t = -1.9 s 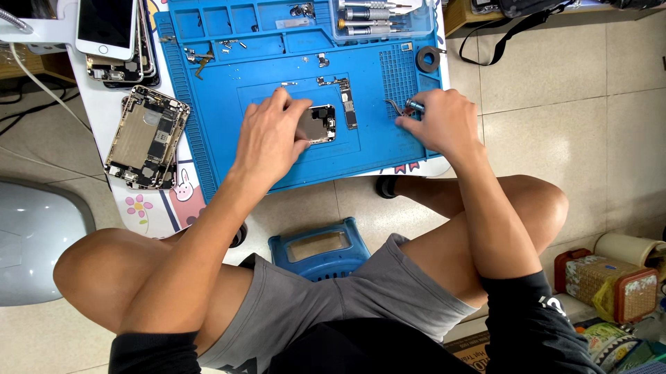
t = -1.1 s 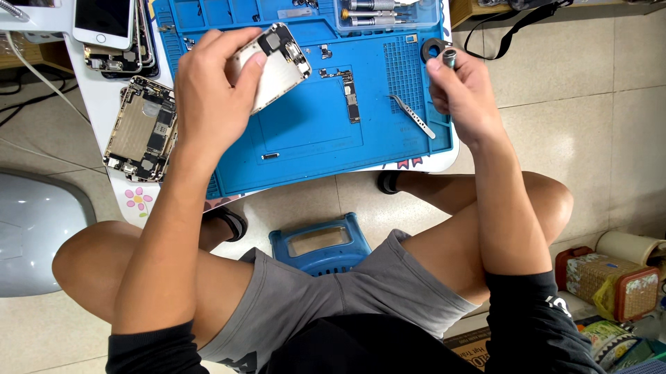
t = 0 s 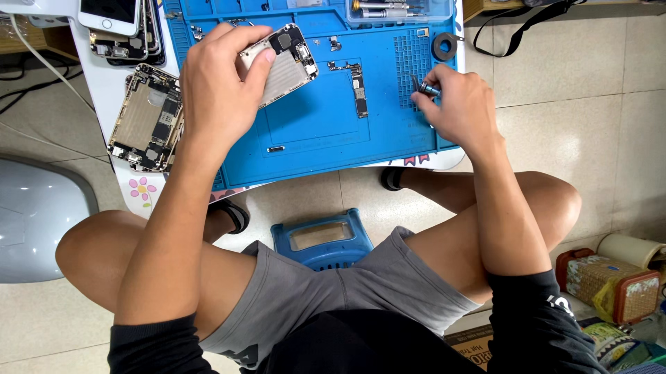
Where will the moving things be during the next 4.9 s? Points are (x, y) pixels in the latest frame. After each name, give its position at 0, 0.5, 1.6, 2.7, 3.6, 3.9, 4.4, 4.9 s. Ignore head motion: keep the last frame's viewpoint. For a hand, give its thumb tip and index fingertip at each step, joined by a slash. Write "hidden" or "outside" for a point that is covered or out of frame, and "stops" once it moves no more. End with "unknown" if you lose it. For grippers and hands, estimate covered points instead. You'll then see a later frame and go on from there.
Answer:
silver phone rear housing: (271, 71) (285, 85) (287, 87) (248, 51) (224, 41) (231, 41) (287, 82) (313, 111)
blue precision screwdriver: (430, 90) (449, 75) (460, 80) (427, 92) (467, 52) (503, 37) (515, 44) (504, 52)
curved metal tweezers: (423, 95) (438, 70) (447, 79) (416, 93) (423, 98) stops
left hand: (268, 51)/(269, 28) (287, 67)/(290, 50) (287, 66)/(292, 52) (236, 25)/(236, 7) (203, 9)/(205, 0) (213, 16)/outside (282, 63)/(281, 48) (316, 92)/(315, 82)
right hand: (415, 95)/(430, 87) (435, 81)/(439, 63) (444, 87)/(448, 74) (416, 99)/(427, 87) (478, 31)/(434, 45) (545, 18)/outside (557, 26)/(516, 8) (501, 39)/(478, 39)

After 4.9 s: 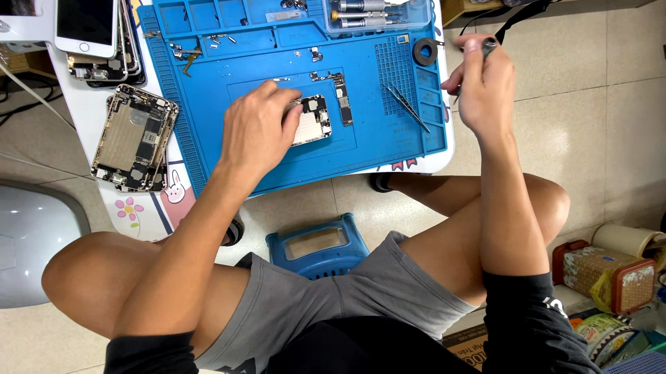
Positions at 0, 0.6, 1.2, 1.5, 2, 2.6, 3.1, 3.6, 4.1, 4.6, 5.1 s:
silver phone rear housing: (298, 123) (296, 120) (298, 120) (296, 120) (306, 129) (304, 125) (309, 131) (304, 128) (299, 110) (287, 119) (284, 120)
blue precision screwdriver: (481, 56) (436, 67) (466, 72) (459, 93) (431, 72) (432, 82) (384, 132) (380, 130) (368, 115) (350, 117) (345, 112)
black ring magnet: (425, 51) (425, 51) (445, 50) (441, 69) (421, 56) stops
left hand: (298, 104)/(298, 94) (295, 103)/(296, 93) (296, 103)/(299, 93) (296, 105)/(298, 97) (308, 106)/(327, 98) (304, 103)/(322, 93) (313, 110)/(325, 108) (317, 113)/(322, 107) (298, 102)/(307, 81) (280, 103)/(284, 95) (272, 103)/(279, 96)
right hand: (476, 44)/(455, 45) (417, 67)/(426, 54) (455, 63)/(450, 58) (453, 77)/(439, 78) (428, 73)/(428, 63) (411, 75)/(408, 78) (350, 144)/(343, 130) (343, 138)/(338, 129) (341, 111)/(342, 118) (323, 120)/(323, 129) (321, 117)/(316, 127)

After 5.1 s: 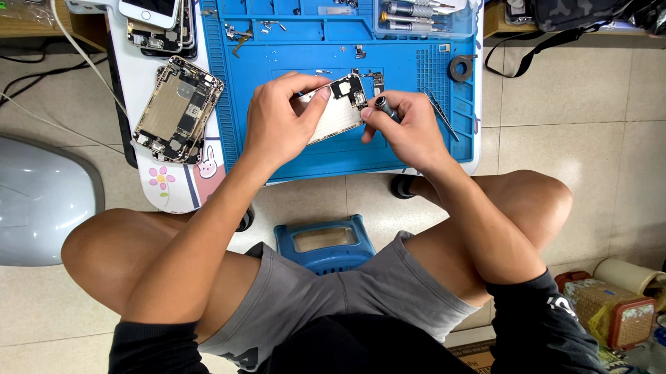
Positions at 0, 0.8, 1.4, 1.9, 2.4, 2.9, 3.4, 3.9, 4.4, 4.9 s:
silver phone rear housing: (327, 110) (331, 109) (304, 68) (328, 112) (327, 113) (321, 113) stops
blue precision screwdriver: (388, 109) (390, 114) (452, 82) (446, 86) (445, 87) (442, 89) (434, 92) (434, 90) (434, 89) (460, 74)
left hand: (322, 90)/(329, 84) (332, 95)/(333, 86) (308, 51)/(298, 35) (348, 105)/(333, 91) (346, 107)/(335, 89) (302, 140)/(294, 135) (296, 149)/(288, 151) (292, 141)/(284, 153) (293, 145)/(284, 152) (305, 132)/(300, 137)
right hand: (364, 111)/(358, 120) (367, 113)/(360, 124) (425, 68)/(415, 73) (419, 73)/(412, 79) (419, 76)/(412, 83) (416, 77)/(410, 83) (407, 81)/(403, 86) (407, 81)/(403, 86) (408, 80)/(403, 85) (435, 60)/(427, 67)

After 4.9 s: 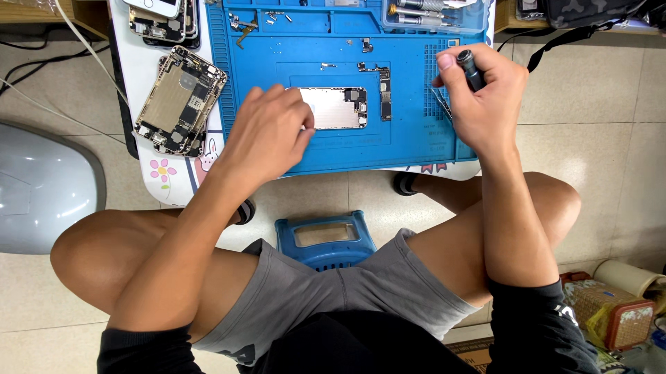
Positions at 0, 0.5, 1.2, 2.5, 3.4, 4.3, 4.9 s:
blue precision screwdriver: (471, 71) (403, 97) (381, 100) hidden (397, 116) (391, 110) (392, 107)
small oblong vibration motor: hidden (320, 97) (347, 109) (361, 119) stops
left hand: (309, 126)/(304, 132) (319, 103)/(318, 99) (349, 115)/(349, 107) (338, 130)/(337, 130) (353, 120)/(357, 120) (349, 112)/(354, 109) (352, 111)/(360, 107)
right hand: (446, 55)/(437, 62) (374, 90)/(368, 87) (352, 104)/(348, 101) (367, 128)/(363, 119) (371, 112)/(361, 113) (366, 118)/(361, 112) (367, 112)/(359, 106)

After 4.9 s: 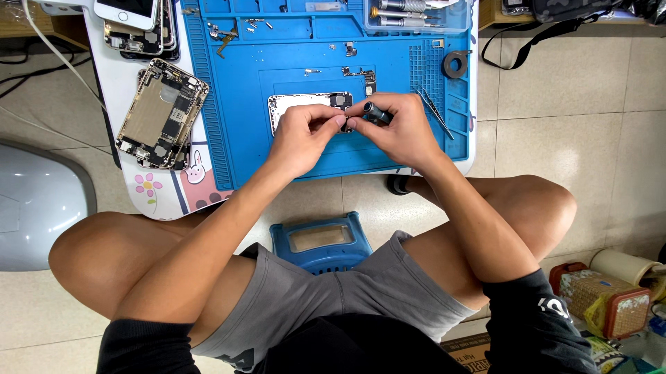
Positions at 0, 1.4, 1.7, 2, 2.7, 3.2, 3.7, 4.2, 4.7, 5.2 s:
blue precision screwdriver: (378, 113) (365, 108) (364, 109) (363, 109) (360, 107) (397, 86) (453, 78) (447, 78) (443, 83) (449, 84)
left hand: (339, 118)/(346, 114) (325, 137)/(332, 137) (326, 138)/(333, 137) (329, 143)/(336, 135) (329, 146)/(337, 131) (335, 154)/(337, 130) (285, 122)/(283, 128) (265, 139)/(261, 150) (262, 150)/(274, 158) (268, 139)/(282, 143)
right hand: (353, 119)/(344, 114) (349, 119)/(346, 114) (347, 120)/(345, 116) (347, 118)/(345, 113) (349, 117)/(347, 113) (372, 83)/(373, 89) (461, 47)/(423, 52) (466, 59)/(423, 70) (456, 63)/(418, 77) (469, 66)/(424, 79)

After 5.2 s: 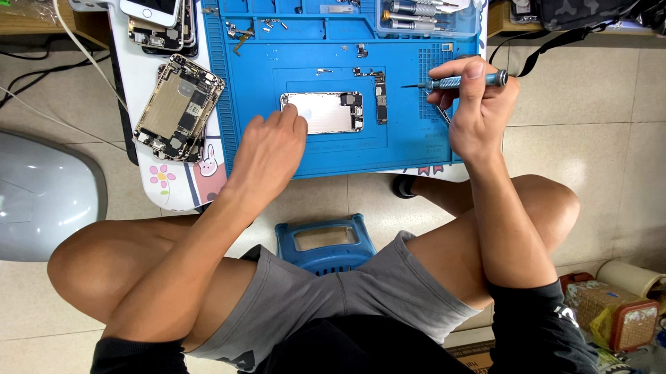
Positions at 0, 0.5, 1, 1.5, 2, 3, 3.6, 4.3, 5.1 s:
blue precision screwdriver: (456, 82) (454, 93) (434, 119) (438, 120) (435, 119) (433, 113) (426, 96) (405, 105) (438, 111)
left hand: (278, 135)/(291, 139) (357, 125)/(371, 127) (370, 124)/(380, 129) (375, 123)/(384, 127) (375, 123)/(384, 127) (371, 122)/(379, 121) (359, 122)/(370, 121) (366, 125)/(369, 116) (376, 134)/(378, 130)
right hand: (476, 63)/(432, 77) (431, 86)/(428, 92) (406, 112)/(407, 118) (409, 111)/(412, 116) (407, 110)/(411, 116) (408, 105)/(411, 111) (405, 89)/(403, 98) (385, 100)/(385, 106) (410, 109)/(414, 112)

